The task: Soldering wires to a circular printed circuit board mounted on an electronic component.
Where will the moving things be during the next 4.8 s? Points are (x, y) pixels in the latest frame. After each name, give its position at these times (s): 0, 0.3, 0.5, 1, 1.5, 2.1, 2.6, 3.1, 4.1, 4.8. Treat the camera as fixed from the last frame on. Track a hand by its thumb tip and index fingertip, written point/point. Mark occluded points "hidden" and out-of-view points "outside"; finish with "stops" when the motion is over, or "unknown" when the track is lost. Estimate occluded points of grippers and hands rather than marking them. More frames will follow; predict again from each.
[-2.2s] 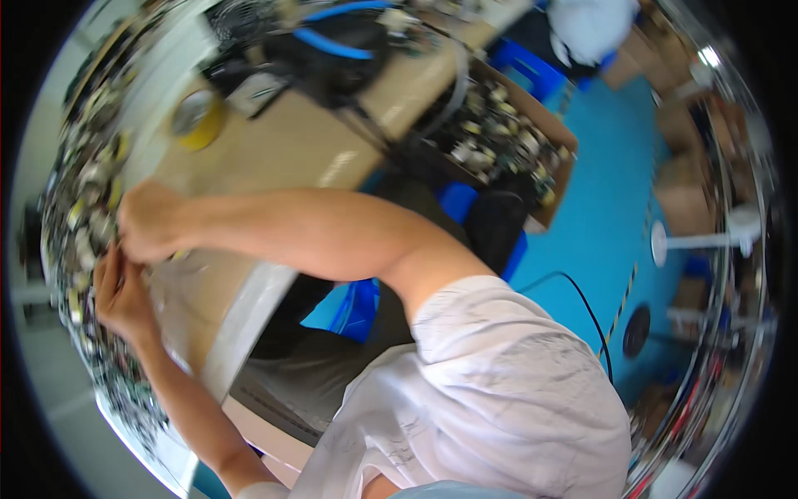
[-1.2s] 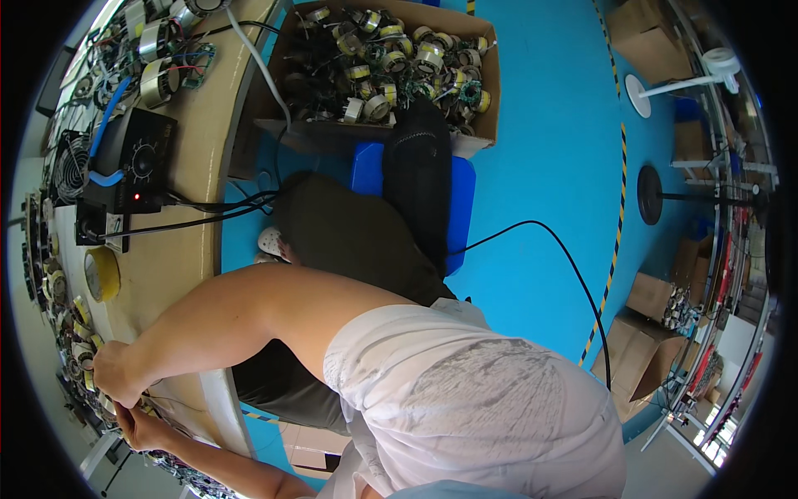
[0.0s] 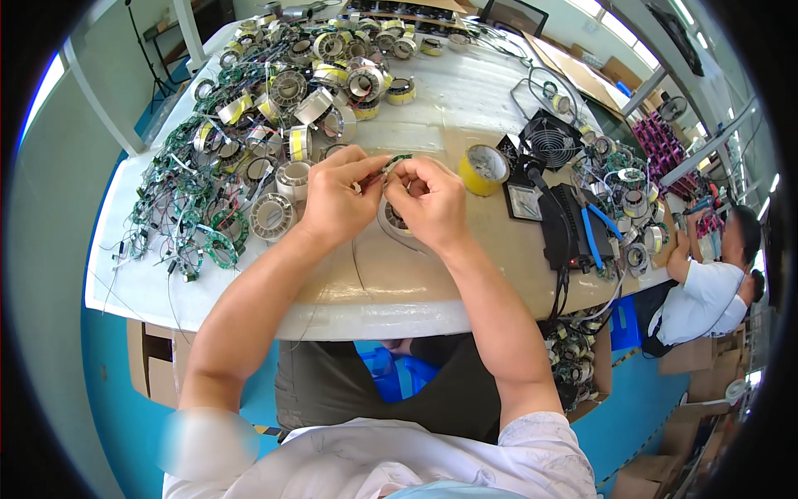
green circular circuit board with wires: (397, 163) (378, 157) (388, 154) (382, 152) (396, 159) (407, 180) (392, 150) (405, 167) (409, 167) (416, 173)
left hand: (381, 175)/(389, 155) (361, 173)/(371, 153) (367, 169)/(378, 150) (366, 168)/(371, 145) (380, 175)/(389, 157) (395, 185)/(400, 160) (376, 170)/(389, 154) (390, 185)/(404, 166) (405, 194)/(414, 175) (410, 192)/(415, 174)
right hand: (391, 181)/(396, 175) (373, 177)/(380, 173) (383, 174)/(391, 169) (374, 173)/(383, 169) (388, 176)/(394, 171) (442, 234)/(436, 199) (410, 211)/(410, 202) (413, 211)/(418, 212) (419, 194)/(408, 190) (450, 177)/(444, 161)

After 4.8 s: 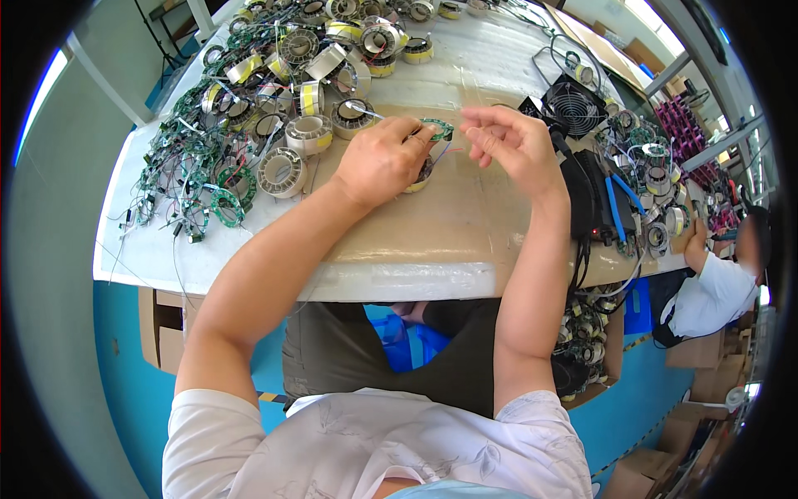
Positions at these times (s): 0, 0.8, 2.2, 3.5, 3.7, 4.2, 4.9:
green circular circuit board with wires: (435, 130) (436, 129) (429, 98) stops
round motor stator with yellow tape: (419, 175) (419, 175) (419, 154) (422, 152) (421, 151) (423, 151) (425, 157)
left hand: (429, 150)/(434, 131) (425, 147)/(434, 129) (414, 107)/(418, 94) stops
right hand: (471, 134)/(464, 118) (445, 154)/(450, 149) (428, 134)/(428, 131) (428, 115)/(428, 116) (428, 115)/(428, 115) (428, 115)/(427, 117) (436, 114)/(441, 96)

